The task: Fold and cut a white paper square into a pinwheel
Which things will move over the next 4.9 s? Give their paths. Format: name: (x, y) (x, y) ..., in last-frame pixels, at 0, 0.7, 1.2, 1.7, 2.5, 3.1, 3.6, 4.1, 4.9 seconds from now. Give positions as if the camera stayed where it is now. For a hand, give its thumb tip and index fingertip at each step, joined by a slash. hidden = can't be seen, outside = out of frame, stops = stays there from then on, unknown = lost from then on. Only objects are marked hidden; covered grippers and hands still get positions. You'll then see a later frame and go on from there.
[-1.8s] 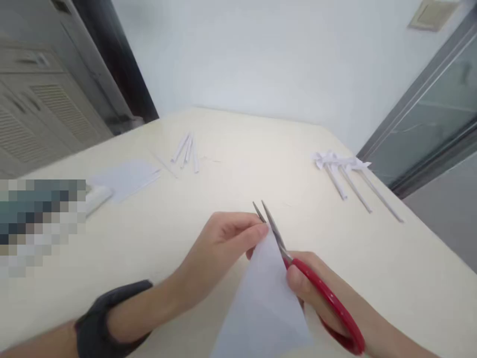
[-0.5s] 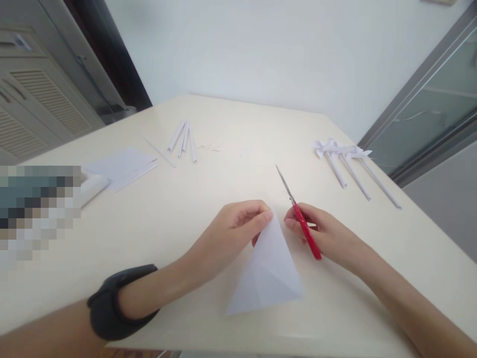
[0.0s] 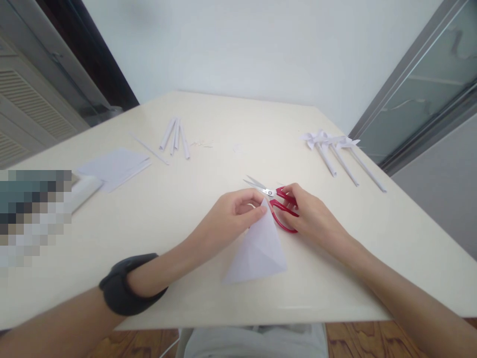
red-handled scissors: (277, 198) (278, 212) (283, 218) stops
folded white paper square: (259, 249) (260, 245) (258, 238) (277, 216) (276, 221) (285, 211) (295, 195) (296, 169) (272, 194)
left hand: (268, 206)/(268, 215) (268, 202)/(267, 210) (268, 198)/(268, 200) (275, 210)/(278, 192) (282, 246)/(275, 191) (274, 242)/(274, 193) (281, 234)/(281, 171) (318, 198)/(313, 131) (283, 209)/(282, 165)
right hand: (283, 210)/(280, 196) (284, 209)/(274, 207) (274, 218)/(279, 231) (287, 197)/(297, 213) (281, 199)/(297, 214) (286, 188)/(299, 206) (304, 176)/(316, 195) (305, 148)/(315, 171) (289, 158)/(283, 185)

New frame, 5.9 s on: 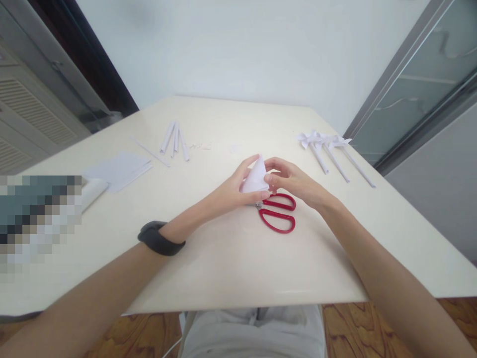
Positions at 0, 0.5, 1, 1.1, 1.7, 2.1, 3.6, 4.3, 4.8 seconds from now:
left hand: (271, 194)/(261, 156) (268, 185)/(259, 157) (272, 199)/(259, 154) (273, 206)/(259, 157) (258, 173)/(258, 170) (255, 169)/(253, 170) (259, 174)/(254, 167) (256, 171)/(255, 167) (254, 169)/(258, 166)
right hand: (266, 179)/(262, 174) (267, 174)/(261, 176) (269, 182)/(266, 177) (269, 182)/(266, 178) (268, 178)/(263, 176) (267, 173)/(262, 172) (262, 173)/(257, 173) (262, 178)/(256, 170) (263, 176)/(258, 165)

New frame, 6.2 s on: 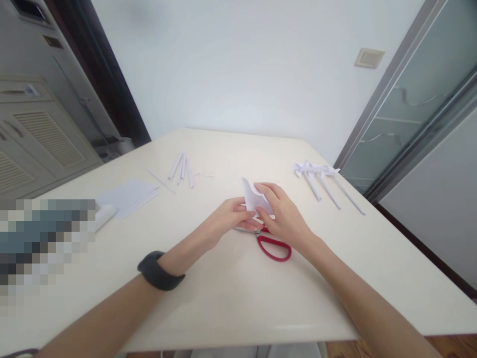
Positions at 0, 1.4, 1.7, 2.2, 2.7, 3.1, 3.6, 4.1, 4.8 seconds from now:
folded white paper square: (256, 199) (257, 208) (259, 210) (259, 210) (261, 209) (261, 209) (263, 207) (269, 201) (269, 198)
left hand: (262, 211)/(265, 207) (259, 225)/(268, 211) (256, 230)/(266, 218) (259, 227)/(261, 225) (257, 228)/(259, 227) (255, 227)/(261, 225) (256, 220)/(255, 220) (256, 209)/(254, 212) (255, 204)/(256, 209)
right hand: (261, 208)/(254, 186) (262, 215)/(260, 211) (264, 213)/(260, 208) (265, 213)/(261, 208) (264, 213)/(261, 209) (263, 217)/(264, 214) (262, 216)/(259, 209) (263, 212)/(259, 202) (264, 203)/(263, 201)

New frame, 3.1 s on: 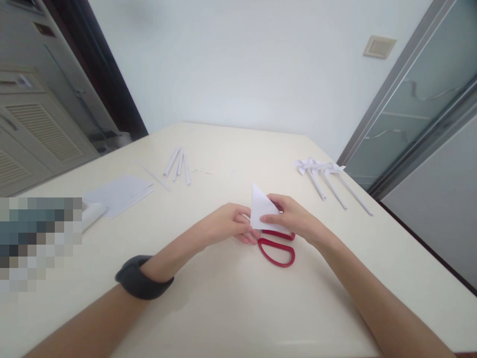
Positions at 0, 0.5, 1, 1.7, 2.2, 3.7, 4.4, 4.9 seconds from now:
folded white paper square: (262, 211) (264, 209) (272, 202) (271, 198) (267, 202) (263, 199) (256, 195) (251, 192)
left hand: (255, 230)/(262, 228) (257, 223)/(255, 223) (257, 210)/(255, 214) (256, 205)/(256, 210) (251, 202)/(251, 206) (250, 203)/(246, 206) (246, 199)/(242, 203) (243, 198)/(239, 202)
right hand: (264, 220)/(265, 216) (263, 218)/(260, 211) (264, 215)/(260, 203) (266, 204)/(264, 202) (272, 198)/(280, 205) (274, 203)/(279, 209) (271, 208)/(274, 212) (267, 210)/(273, 214)

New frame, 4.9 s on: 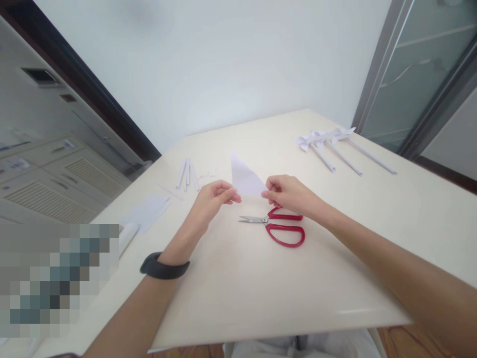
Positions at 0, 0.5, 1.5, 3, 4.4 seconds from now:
folded white paper square: (245, 181) (244, 180) (269, 199) (261, 184) (257, 180)
left hand: (238, 188)/(237, 193) (235, 189)/(234, 193) (254, 205)/(253, 209) (235, 197)/(243, 191) (245, 191)/(251, 182)
right hand: (265, 195)/(272, 197) (265, 193)/(274, 200) (267, 182)/(272, 186) (263, 170)/(256, 194) (259, 181)/(253, 184)

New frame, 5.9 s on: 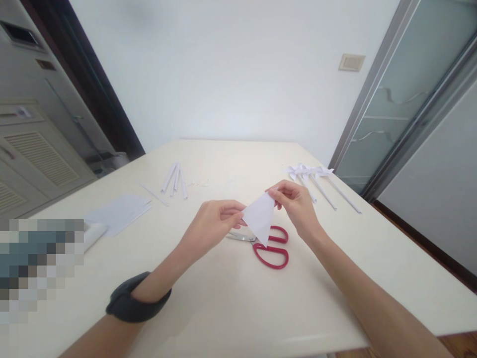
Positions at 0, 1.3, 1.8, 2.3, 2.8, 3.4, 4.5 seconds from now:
folded white paper square: (260, 217) (241, 216) (246, 216) (245, 212) (249, 196) (246, 202) (241, 234)
left hand: (245, 215)/(254, 212) (233, 198)/(237, 192) (249, 213)/(244, 215) (240, 216)/(237, 221) (230, 189)/(249, 178) (244, 204)/(258, 194) (249, 219)/(255, 219)
right hand: (272, 191)/(270, 197) (244, 223)/(257, 246) (244, 227)/(252, 242) (258, 199)/(248, 212) (246, 224)/(248, 228) (242, 227)/(243, 234) (257, 212)/(257, 218)

